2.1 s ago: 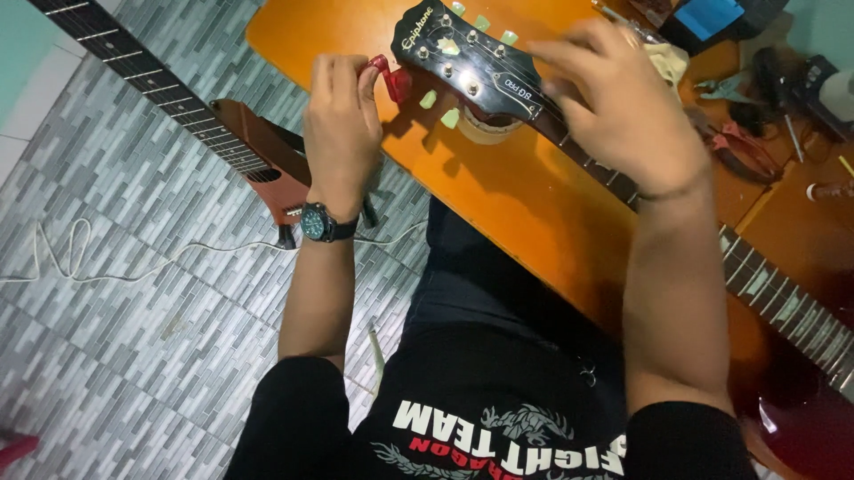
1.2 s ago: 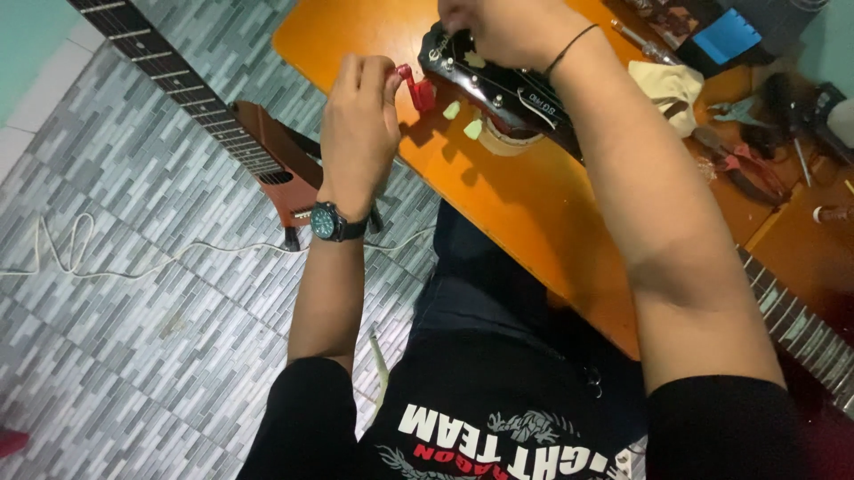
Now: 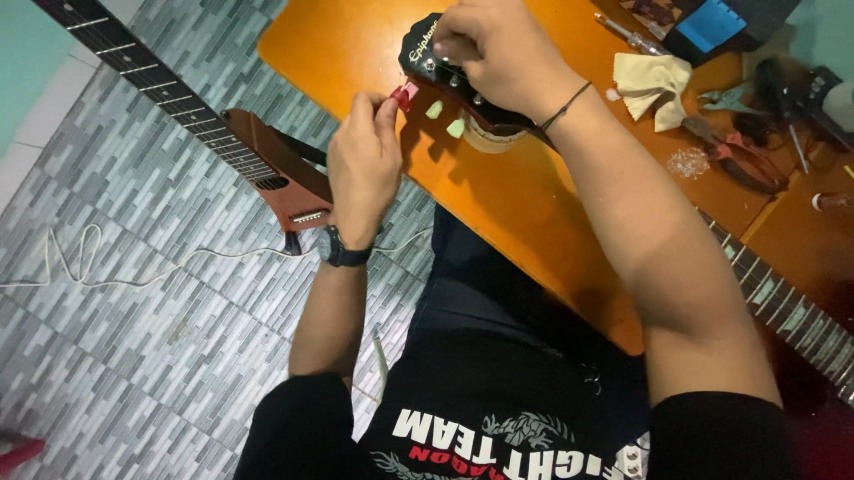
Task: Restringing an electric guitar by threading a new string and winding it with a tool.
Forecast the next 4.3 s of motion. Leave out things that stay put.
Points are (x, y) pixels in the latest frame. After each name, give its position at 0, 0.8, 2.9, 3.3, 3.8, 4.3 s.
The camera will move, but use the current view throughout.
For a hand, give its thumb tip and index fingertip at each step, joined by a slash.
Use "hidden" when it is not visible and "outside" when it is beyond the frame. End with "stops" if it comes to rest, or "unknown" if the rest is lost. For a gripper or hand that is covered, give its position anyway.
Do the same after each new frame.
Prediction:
left hand: (392, 102)/(391, 112) (430, 137)/(421, 144) (395, 71)/(386, 85) (431, 127)/(418, 136) (415, 121)/(406, 140) (387, 86)/(376, 108)
right hand: (446, 41)/(448, 50) (426, 34)/(430, 43) (487, 18)/(496, 13) (490, 27)/(493, 19) outside/(480, 19) (458, 1)/(468, 15)

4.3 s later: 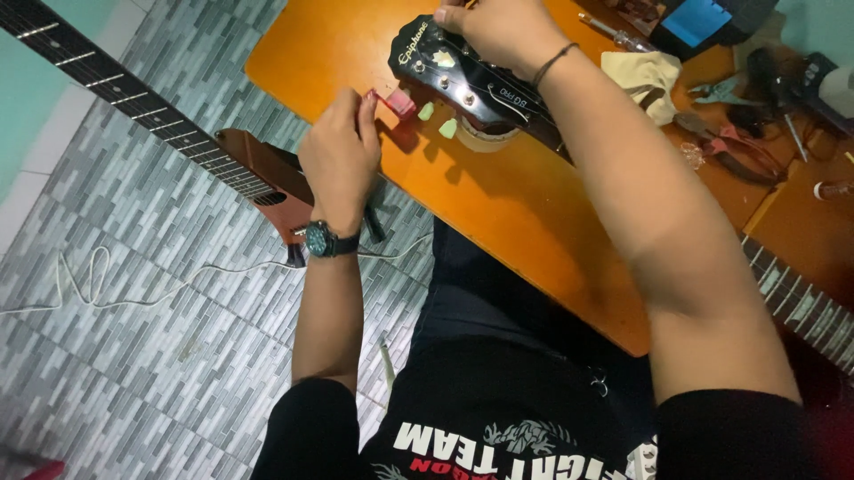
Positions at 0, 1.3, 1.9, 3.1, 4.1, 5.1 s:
red string winder: (392, 104) (402, 106) (392, 104) (364, 126) (564, 58) (557, 63)
left hand: (372, 99)/(363, 121) (419, 126)/(407, 135) (372, 98)/(363, 121) (351, 134)/(351, 119) (551, 40)/(549, 35) (628, 214)/(627, 148)
right hand: (438, 11)/(450, 23) (576, 128)/(545, 100) (576, 129)/(547, 101) (559, 114)/(551, 81) (574, 75)/(578, 74) (765, 331)/(831, 297)

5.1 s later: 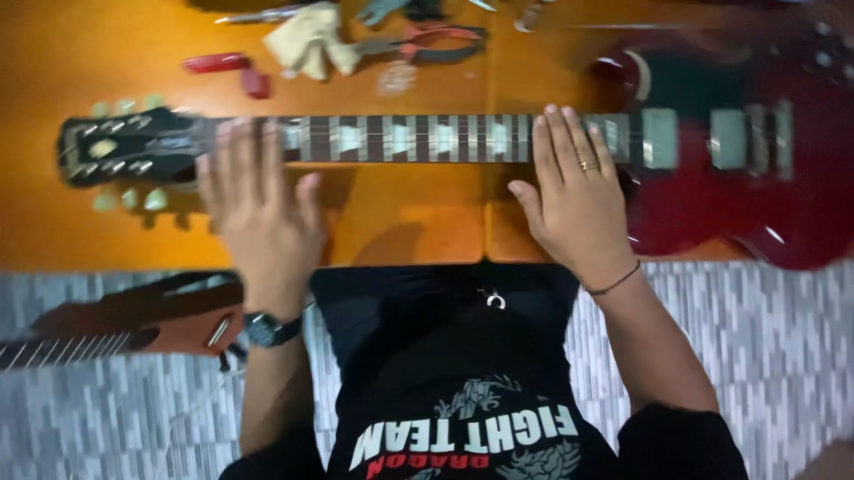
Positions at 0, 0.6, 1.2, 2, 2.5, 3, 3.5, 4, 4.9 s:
coiled guitar string: hidden hidden hidden hidden hidden hidden hidden outside (473, 220)
left hand: (314, 175)/(272, 122) (354, 168)/(304, 118) (340, 165)/(279, 116) (344, 166)/(284, 118) (328, 168)/(261, 115) (326, 176)/(295, 125) (300, 221)/(279, 177) (240, 252)/(231, 226) (447, 216)/(461, 214)
right hand: (512, 180)/(536, 118) (740, 154)/(772, 115) (770, 166)/(797, 131) (751, 153)/(777, 115) (710, 156)/(743, 126) (362, 191)/(376, 129) outside outside (482, 233)/(478, 232)

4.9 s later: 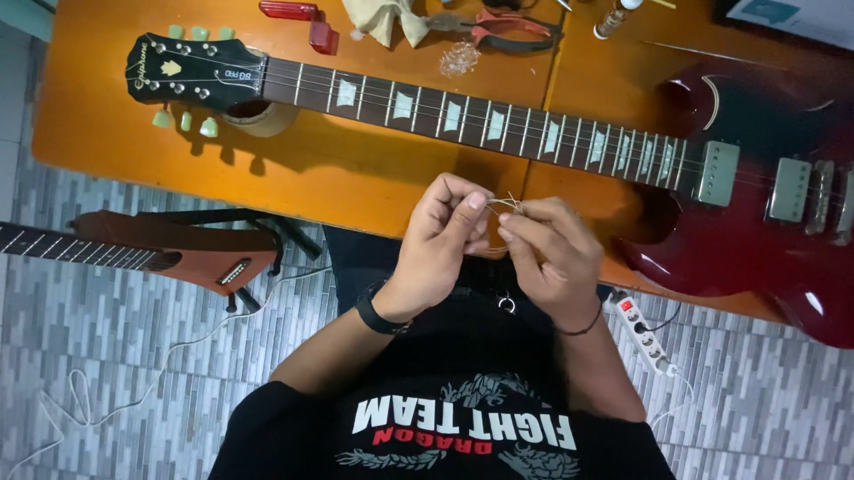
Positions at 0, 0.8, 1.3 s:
coiled guitar string: (502, 209) (498, 213) (483, 217)
left hand: (477, 199)/(491, 201) (467, 200)/(475, 186) (478, 223)/(483, 216)
right hand: (507, 225)/(504, 222) (526, 208)/(520, 192) (514, 208)/(511, 206)

